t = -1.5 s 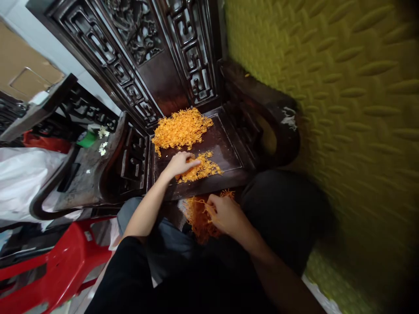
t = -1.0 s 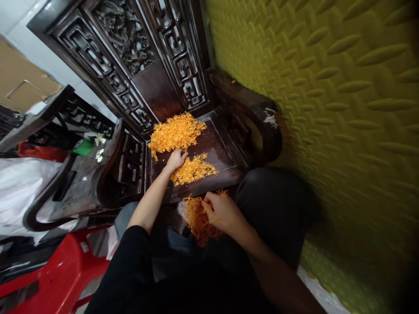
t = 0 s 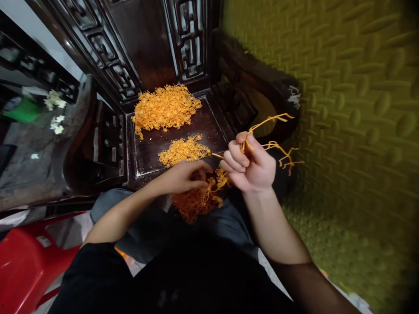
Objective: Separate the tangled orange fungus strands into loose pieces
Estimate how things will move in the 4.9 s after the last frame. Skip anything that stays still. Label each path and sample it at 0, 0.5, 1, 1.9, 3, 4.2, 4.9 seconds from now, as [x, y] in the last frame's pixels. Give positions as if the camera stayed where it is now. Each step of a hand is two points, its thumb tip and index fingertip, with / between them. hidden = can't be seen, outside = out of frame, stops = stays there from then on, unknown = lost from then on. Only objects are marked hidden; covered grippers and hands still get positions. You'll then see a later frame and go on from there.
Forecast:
orange branched fungus strand: [247, 147] [241, 140] [201, 176] [183, 150] [174, 154] [182, 160] [170, 156]
left hand: [212, 187]/[215, 174] [203, 172]/[201, 174] [195, 172]/[192, 178] [181, 158]/[178, 154] [182, 160]/[174, 158] [185, 171]/[182, 157] [171, 159]/[158, 155]
right hand: [250, 129]/[239, 143] [238, 129]/[229, 133] [234, 182]/[230, 167] [206, 169]/[198, 171] [193, 172]/[192, 160] [188, 170]/[193, 171] [213, 164]/[211, 158]

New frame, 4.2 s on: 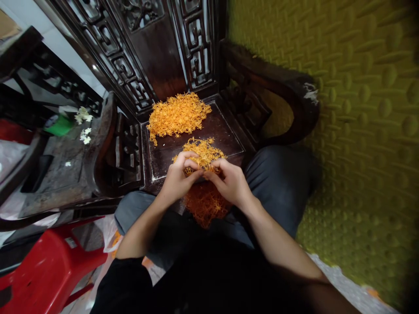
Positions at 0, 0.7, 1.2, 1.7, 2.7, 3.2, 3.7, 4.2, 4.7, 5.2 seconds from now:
orange branched fungus strand: [198, 162] [187, 158] [161, 141] [198, 160] [158, 146] [157, 150] [201, 158] [205, 181] [206, 160] [180, 150]
left hand: [203, 172]/[199, 159] [190, 160]/[176, 158] [173, 151]/[157, 155] [196, 169]/[182, 168] [181, 164]/[164, 174] [170, 158]/[154, 170] [199, 194]/[196, 195] [205, 205]/[199, 210] [190, 178]/[202, 175] [180, 156]/[177, 161]
right hand: [205, 171]/[210, 172] [232, 164]/[228, 158] [191, 188]/[198, 198] [209, 166]/[204, 168] [217, 173]/[215, 166] [208, 178]/[212, 184] [227, 169]/[225, 182] [204, 190]/[201, 175] [211, 177]/[204, 175] [225, 182]/[224, 180]

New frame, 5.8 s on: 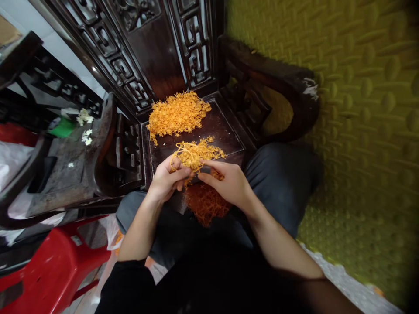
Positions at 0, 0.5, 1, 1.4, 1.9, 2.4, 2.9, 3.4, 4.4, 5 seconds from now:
orange branched fungus strand: [187, 159] [194, 164] [182, 159] [180, 154] [183, 154] [189, 162] [188, 162] [188, 168] [193, 186] [189, 165]
left hand: [192, 168]/[178, 168] [195, 172]/[191, 169] [180, 164]/[174, 162] [172, 157]/[168, 158] [174, 159]/[170, 159] [189, 168]/[190, 167] [190, 168]/[191, 169] [195, 176]/[183, 186] [199, 184]/[191, 193] [191, 160]/[185, 173]
right hand: [198, 175]/[198, 163] [197, 169]/[199, 171] [238, 147]/[238, 157] [209, 159]/[214, 160] [218, 154]/[210, 148] [191, 158]/[192, 161] [191, 166]/[194, 172] [184, 172]/[183, 170] [208, 146]/[214, 156] [192, 162]/[194, 166]

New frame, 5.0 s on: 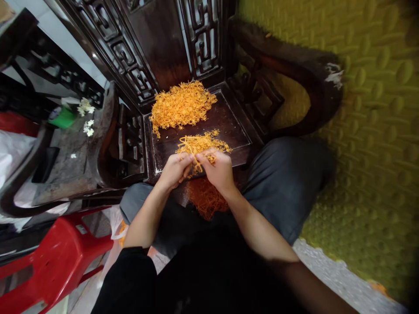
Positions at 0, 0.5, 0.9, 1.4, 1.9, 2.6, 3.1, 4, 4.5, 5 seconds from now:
orange branched fungus strand: [194, 157] [164, 151] [193, 149] [211, 195] hidden hidden hidden hidden hidden hidden
orange branched fungus strand: hidden hidden hidden hidden [156, 119] [124, 56] [95, 63] [191, 175] [172, 192] [176, 198]
left hand: [196, 152]/[190, 166] [182, 145]/[181, 156] [193, 173]/[188, 178] [211, 198]/[213, 181] [158, 120]/[152, 113] [122, 59]/[131, 57] [20, 17]/[24, 18] [196, 156]/[197, 165] [176, 155]/[174, 165] [181, 154]/[185, 162]
right hand: [198, 154]/[199, 159] [189, 163]/[187, 161] [220, 136]/[216, 136] [192, 152]/[189, 139] [186, 154]/[181, 130] [174, 133]/[168, 124] unknown

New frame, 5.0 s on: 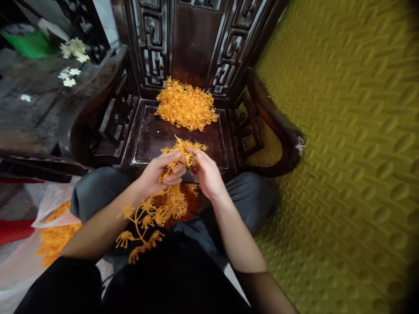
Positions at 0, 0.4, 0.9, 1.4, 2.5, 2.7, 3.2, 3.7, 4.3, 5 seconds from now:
orange branched fungus strand: [160, 196] [170, 182] [178, 167] [178, 159] [178, 177] [172, 179] [161, 173] [148, 172] [122, 191] [149, 189]
left hand: [183, 155]/[184, 163] [180, 149]/[181, 151] [180, 147]/[177, 151] [178, 144]/[173, 148] [187, 160]/[178, 153] [177, 153]/[167, 151] [159, 148]/[145, 146] [130, 138]/[123, 144] [53, 230]/[46, 219] [136, 173]/[135, 176]
right hand: [194, 155]/[188, 157] [204, 152]/[205, 153] [189, 155]/[190, 161] unknown

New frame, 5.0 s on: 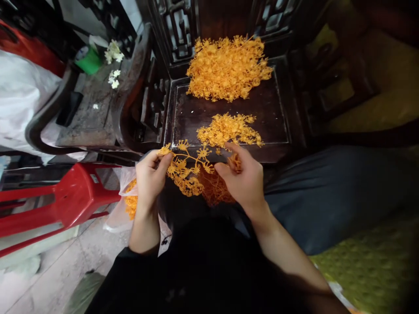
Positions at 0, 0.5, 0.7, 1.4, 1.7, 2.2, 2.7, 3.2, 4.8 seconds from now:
orange branched fungus strand: [185, 170] [175, 169] [193, 181] [204, 192] [199, 200] [193, 193] [198, 178] [200, 176] [205, 171]
left hand: [171, 155]/[171, 157] [169, 157]/[166, 164] [186, 164]/[177, 174] [204, 178]/[190, 186] [207, 185]/[191, 191] [201, 173]/[193, 180] [194, 156]/[189, 164] [190, 151]/[186, 159] [188, 145]/[187, 153]

